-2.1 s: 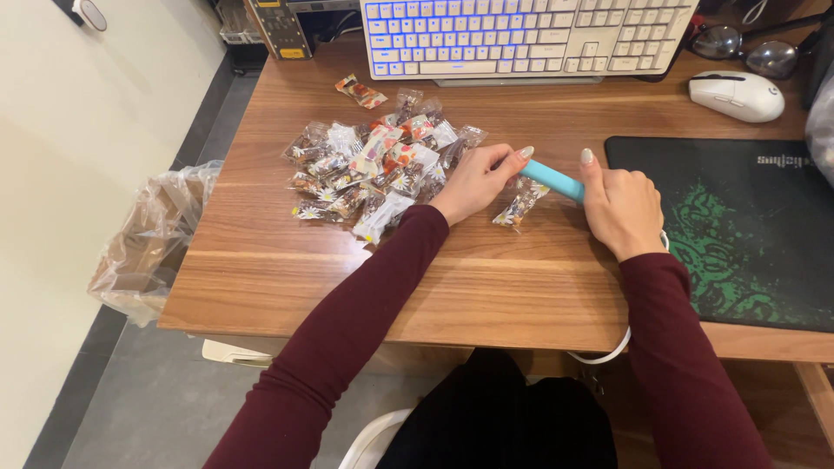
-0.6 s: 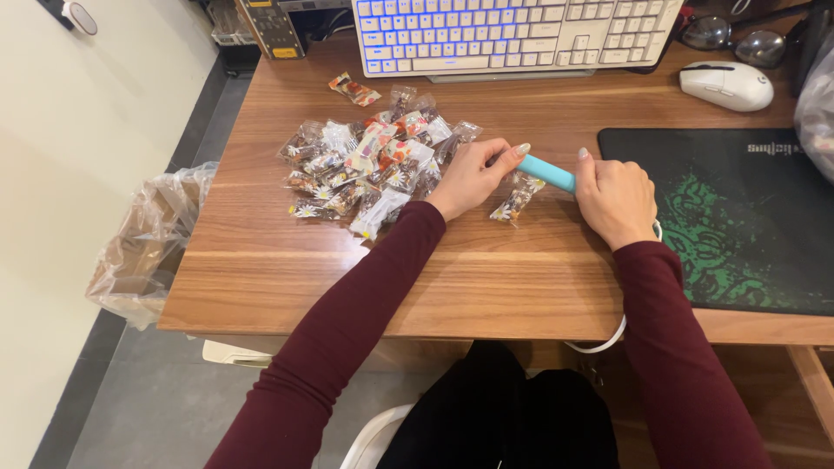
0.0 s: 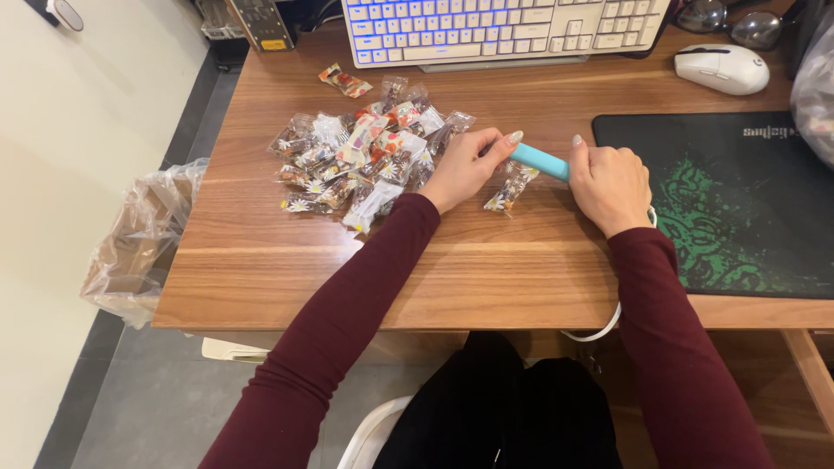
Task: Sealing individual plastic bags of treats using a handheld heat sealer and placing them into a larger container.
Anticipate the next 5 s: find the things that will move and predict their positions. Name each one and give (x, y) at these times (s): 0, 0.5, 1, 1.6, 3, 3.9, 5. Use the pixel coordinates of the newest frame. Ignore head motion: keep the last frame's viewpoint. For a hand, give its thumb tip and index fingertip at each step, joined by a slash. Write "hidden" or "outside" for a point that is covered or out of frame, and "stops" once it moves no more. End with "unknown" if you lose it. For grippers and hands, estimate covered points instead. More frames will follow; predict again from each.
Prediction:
left hand: (514, 139)/(504, 165) (513, 139)/(506, 165) (514, 139)/(506, 166) (516, 138)/(508, 166) (517, 138)/(510, 164) (529, 182)/(520, 182) (531, 192)/(526, 188)
right hand: (578, 143)/(583, 185) (578, 141)/(582, 182) (578, 143)/(584, 183) (579, 144)/(583, 186) (578, 143)/(585, 183) (584, 137)/(583, 180) (576, 139)/(599, 160)

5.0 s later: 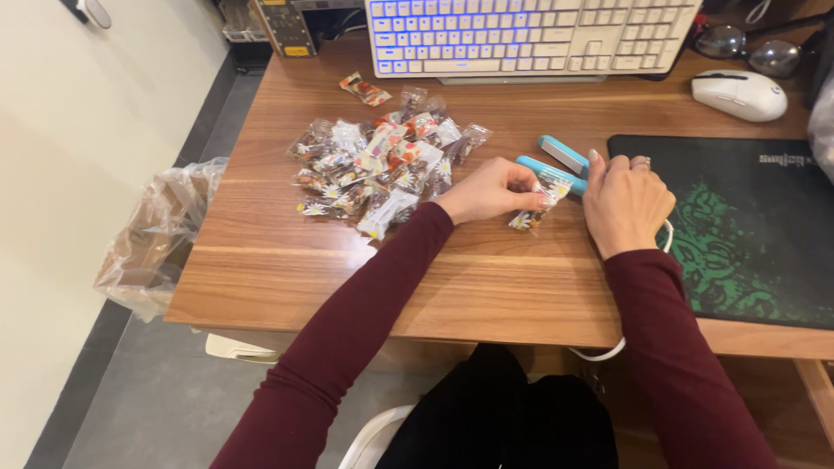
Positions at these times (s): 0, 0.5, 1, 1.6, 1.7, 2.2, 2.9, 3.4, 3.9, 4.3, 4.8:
daisy-print treat bag: (540, 203) (536, 200) (406, 141) (115, 239) (125, 238) (144, 233) (133, 212) hidden hidden hidden hidden
daisy-print treat bag: (322, 208) (322, 208) (322, 208) (322, 208) (322, 208) (322, 208) (322, 208) (322, 216) (149, 214) hidden hidden
daisy-print treat bag: hidden hidden hidden hidden hidden hidden (302, 189) (302, 189) (302, 189) (305, 180) (183, 199)
left hand: (545, 206)/(540, 202) (547, 201)/(527, 209) (405, 158)/(406, 131) (122, 243)/(120, 226) (130, 240)/(128, 230) (138, 230)/(153, 223) (146, 207)/(119, 202) (310, 233)/(303, 214) (165, 230)/(120, 195) (307, 185)/(304, 175) (185, 218)/(178, 203)
right hand: (592, 156)/(613, 178) (615, 156)/(627, 162) (559, 218)/(564, 245) (482, 241)/(496, 262) (482, 242)/(495, 263) (479, 246)/(492, 268) (477, 248)/(493, 270) (474, 250)/(486, 265) (474, 249)/(487, 265) (475, 250)/(484, 262) (442, 215)/(463, 225)

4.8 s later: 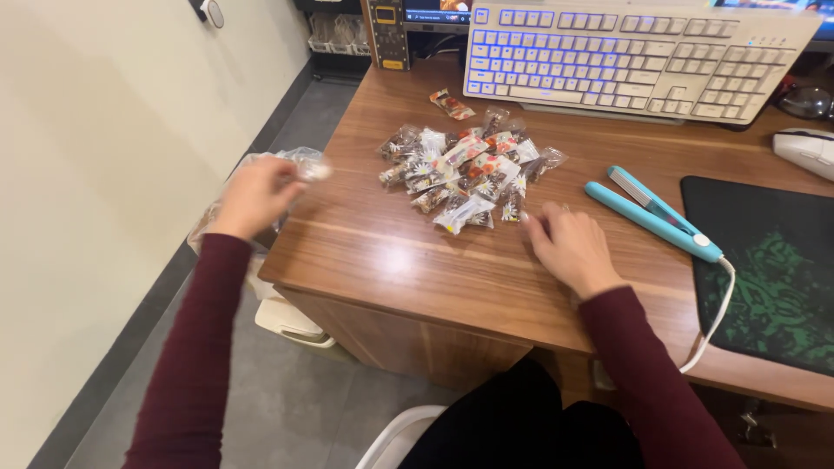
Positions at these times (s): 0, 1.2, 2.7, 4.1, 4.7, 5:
orange-print treat bag: (451, 104) (451, 104) (451, 104) (458, 109) (258, 151) hidden
left hand: (300, 188)/(295, 174) (409, 171)/(409, 160) (282, 151)/(269, 130) (449, 104)/(465, 99) (252, 162)/(242, 145) (361, 186)/(380, 165)

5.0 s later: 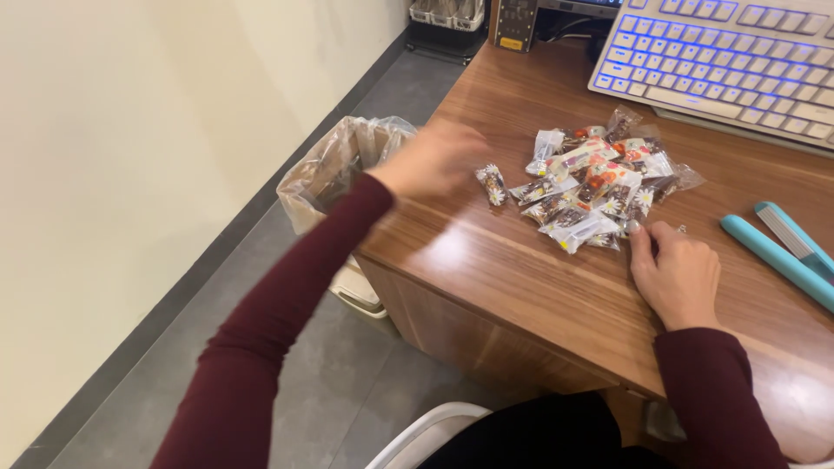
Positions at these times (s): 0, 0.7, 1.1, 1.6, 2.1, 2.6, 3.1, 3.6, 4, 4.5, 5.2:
daisy-print treat bag: (541, 189) (541, 189) (520, 180) hidden hidden hidden hidden hidden hidden hidden hidden
white-backed treat bag: (545, 150) (545, 150) (545, 150) (545, 150) (524, 150) hidden hidden hidden hidden hidden hidden
white-backed treat bag: (581, 231) (581, 231) (581, 231) (581, 231) (581, 231) (581, 231) (581, 231) (581, 231) (581, 231) (581, 231) (356, 134)
left hand: (464, 170)/(490, 151) (451, 159)/(458, 123) (503, 191)/(503, 175) (442, 147)/(427, 123) (530, 156)/(524, 132) (408, 133)/(398, 111) (563, 155)/(545, 154) (410, 128)/(395, 106) (535, 218)/(524, 197) (443, 147)/(419, 134) (365, 141)/(348, 158)

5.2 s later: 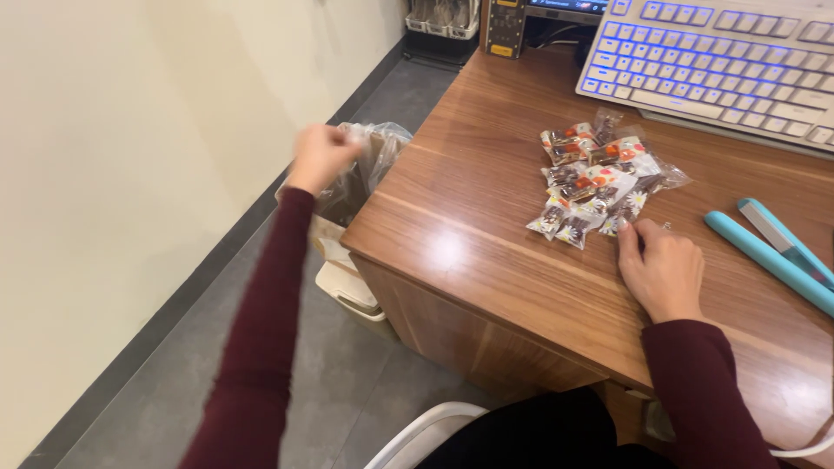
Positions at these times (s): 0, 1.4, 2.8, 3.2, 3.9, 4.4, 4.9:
white-backed treat bag: (563, 175) (563, 175) (566, 174) (356, 141) hidden hidden hidden
left hand: (359, 145)/(342, 161) (484, 158)/(478, 136) (558, 179)/(541, 169) (351, 151)/(332, 150) (549, 164)/(538, 149) (376, 160)/(348, 142) (567, 139)/(553, 125)
right hand: (625, 226)/(640, 249) (625, 227)/(635, 243) (646, 218)/(653, 231) (640, 218)/(646, 233) (643, 221)/(644, 233) (640, 219)/(647, 241) (638, 219)/(647, 249)

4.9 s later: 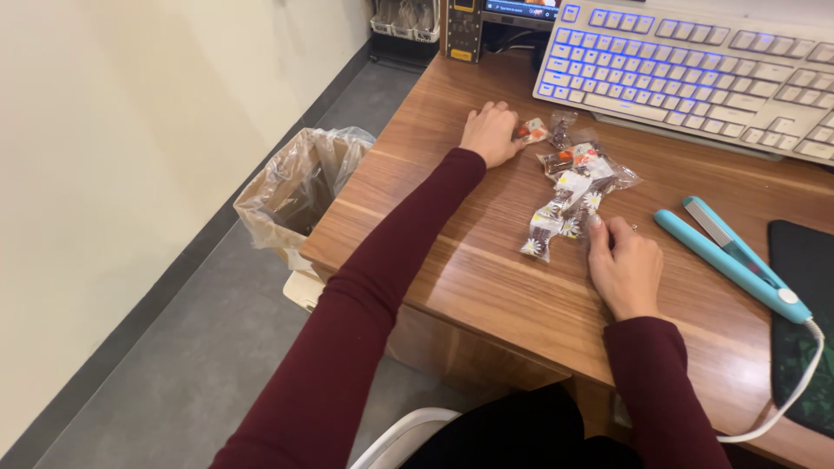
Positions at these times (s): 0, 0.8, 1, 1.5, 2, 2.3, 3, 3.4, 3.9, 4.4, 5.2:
clear treat bag: (562, 129) (562, 129) (566, 127) (411, 116) hidden hidden hidden hidden hidden hidden hidden
daisy-print treat bag: (540, 234) (540, 234) (540, 234) (540, 234) (540, 234) (507, 219) hidden hidden hidden hidden hidden
daisy-print treat bag: (567, 193) (567, 193) (567, 193) (567, 193) (567, 193) (567, 193) (567, 193) (526, 178) (310, 177) hidden hidden
left hand: (526, 142)/(513, 129) (464, 133)/(460, 105) (572, 127)/(559, 115) (411, 128)/(396, 125) (533, 212)/(495, 204) (503, 241)/(480, 227) (552, 212)/(522, 199) (515, 206)/(495, 198) (315, 173)/(283, 151) (583, 183)/(579, 160) (348, 154)/(338, 127)
right hand: (596, 221)/(605, 249) (595, 224)/(605, 244) (596, 224)/(605, 248) (595, 221)/(602, 244) (596, 222)/(607, 250) (597, 222)/(605, 248) (605, 218)/(607, 249) (627, 217)/(631, 224) (571, 237)/(574, 210) (575, 240)/(589, 213) (577, 239)/(583, 209)

